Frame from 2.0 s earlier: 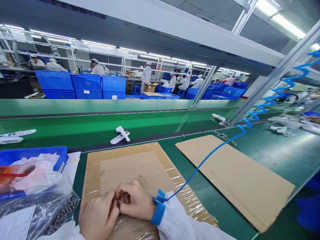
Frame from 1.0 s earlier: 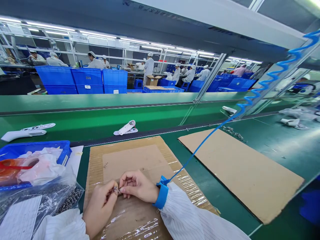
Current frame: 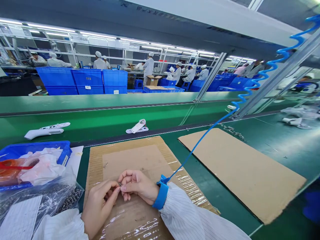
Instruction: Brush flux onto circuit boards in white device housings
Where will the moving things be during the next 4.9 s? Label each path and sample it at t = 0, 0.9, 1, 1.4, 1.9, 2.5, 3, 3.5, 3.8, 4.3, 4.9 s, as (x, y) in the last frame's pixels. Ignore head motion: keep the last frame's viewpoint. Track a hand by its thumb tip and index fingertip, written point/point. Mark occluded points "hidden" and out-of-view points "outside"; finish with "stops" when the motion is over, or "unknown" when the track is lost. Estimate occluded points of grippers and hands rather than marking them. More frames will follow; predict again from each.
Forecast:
small metal springs: (120, 186) (120, 186) (118, 186) (118, 187) (117, 187) (120, 187) (121, 191) (120, 192) (120, 190) (120, 186) (120, 189)
white device housing with circuit board: (46, 131) (46, 131) (46, 131) (46, 131) (46, 131) (46, 131) (46, 131) (46, 131) (46, 131) (111, 121) (126, 136)
left hand: (119, 188)/(122, 190) (117, 186)/(119, 191) (116, 187)/(117, 193) (117, 189)/(116, 195) (117, 189)/(116, 196) (115, 185)/(118, 180) (118, 190)/(120, 194) (118, 190)/(117, 198) (118, 190)/(117, 195) (117, 184)/(116, 191) (116, 189)/(116, 198)
right hand: (120, 189)/(119, 182) (119, 188)/(120, 183) (120, 189)/(121, 184) (121, 191)/(122, 187) (120, 192)/(120, 200) (123, 188)/(124, 198) (125, 191)/(131, 198) (123, 192)/(130, 197) (124, 191)/(130, 200) (117, 125)/(117, 121) (134, 142)/(136, 141)

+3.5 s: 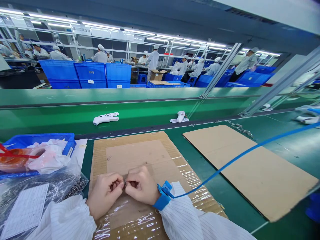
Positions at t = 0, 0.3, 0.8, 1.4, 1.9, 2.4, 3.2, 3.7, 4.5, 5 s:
small metal springs: (125, 185) (125, 182) (125, 178) (125, 182) (128, 202) (132, 195) (132, 191) (131, 189) (129, 190) (129, 196)
white device housing with circuit board: (106, 119) (106, 119) (115, 114) (131, 130) (134, 148) stops
left hand: (122, 182)/(121, 190) (123, 182)/(122, 187) (121, 176)/(121, 183) (121, 181)/(121, 189) (121, 197)/(118, 215) (129, 195)/(123, 211) (129, 192)/(133, 199) (124, 182)/(125, 195) (123, 208)/(130, 205) (119, 211)/(125, 209)
right hand: (128, 184)/(134, 189) (129, 184)/(134, 193) (121, 119)/(121, 115) (138, 136)/(141, 136) (130, 208)/(131, 212) (133, 193)/(136, 204) (139, 197)/(137, 208) (137, 191)/(136, 197) (128, 191)/(132, 204) (133, 197)/(131, 209)

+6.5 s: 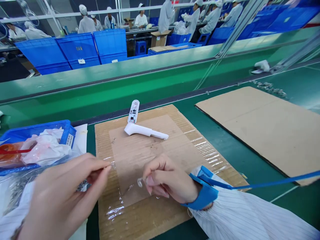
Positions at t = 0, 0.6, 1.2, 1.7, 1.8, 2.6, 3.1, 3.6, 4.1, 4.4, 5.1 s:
small metal springs: (141, 182) (133, 155) (138, 168) (146, 172) (151, 154) hidden hidden hidden hidden hidden hidden
white device housing with circuit board: (139, 129) (139, 129) (139, 129) (139, 129) (139, 129) (147, 141) (151, 149) (153, 156) (152, 135) (142, 88) (228, 61)
white device housing with circuit board: hidden outside outside outside outside outside outside outside outside outside (90, 94)
left hand: (107, 173)/(111, 172) (125, 160)/(126, 151) (140, 163)/(137, 163) (144, 164)/(134, 163) (143, 157)/(143, 156) (139, 139)/(140, 142) (139, 140)/(141, 143) (141, 143)/(140, 145) (131, 126)/(132, 127) (124, 100)/(128, 96) (96, 104)/(97, 97)
right hand: (147, 180)/(150, 190) (136, 155)/(138, 163) (141, 158)/(139, 162) (154, 169)/(139, 176) (161, 155)/(149, 157) (167, 149)/(160, 152) (157, 159)/(154, 162) (151, 165)/(153, 153) (143, 142)/(149, 142) (141, 135)/(139, 135) (136, 167)/(132, 170)

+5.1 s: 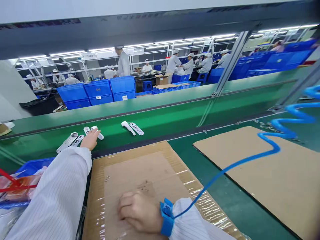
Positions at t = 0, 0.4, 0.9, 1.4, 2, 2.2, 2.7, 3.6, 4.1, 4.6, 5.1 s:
white device housing with circuit board: (95, 132) (100, 131) (117, 137) (154, 170) (153, 171) (153, 171) (148, 173) (149, 167) (148, 163) (146, 162) (153, 164)
left hand: (100, 138)/(101, 132) (108, 141)/(108, 136) (119, 141)/(119, 147) (148, 169)/(151, 165) (153, 169)/(155, 162) (153, 170)/(154, 162) (153, 169)/(153, 162) (158, 167)/(157, 159) (158, 162)/(157, 158) (158, 163)/(156, 159) (159, 164)/(155, 160)
right hand: (124, 215)/(119, 220) (126, 214)/(123, 216) (130, 215)/(126, 220) (178, 213)/(176, 225) (189, 215)/(192, 218) (174, 217)/(186, 222) (197, 218)/(198, 216) (183, 185)/(181, 188) (157, 169)/(153, 170) (154, 167)/(158, 166) (157, 170)/(160, 166)

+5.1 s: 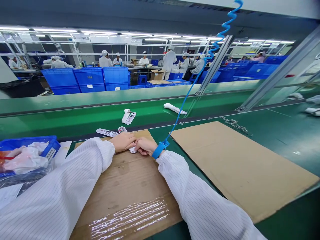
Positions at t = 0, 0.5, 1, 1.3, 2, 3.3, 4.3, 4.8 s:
white device housing with circuit board: (126, 138) (127, 139) (136, 113) (139, 109) (148, 107) stops
white device housing with circuit board: (129, 117) (129, 117) (129, 117) (129, 117) (176, 105) (18, 147) (64, 153) (73, 155)
left hand: (137, 145)/(135, 143) (136, 144)/(134, 143) (130, 120)/(130, 119) (141, 113)/(139, 110) (146, 111)/(145, 113) (83, 160)/(87, 158) (98, 164)/(97, 164) (96, 161)/(93, 170)
right hand: (135, 150)/(137, 146) (133, 150)/(136, 146) (136, 144)/(136, 147) (136, 146)/(135, 148) (140, 139)/(139, 144) unknown

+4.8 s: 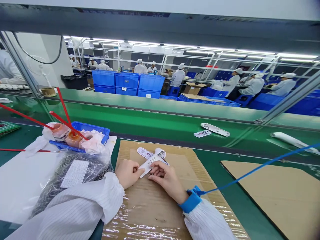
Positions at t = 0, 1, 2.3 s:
white device housing with circuit board: (151, 163) (146, 164) (146, 158)
right hand: (149, 176)/(149, 169) (146, 175)/(144, 179) (143, 176)/(145, 182)

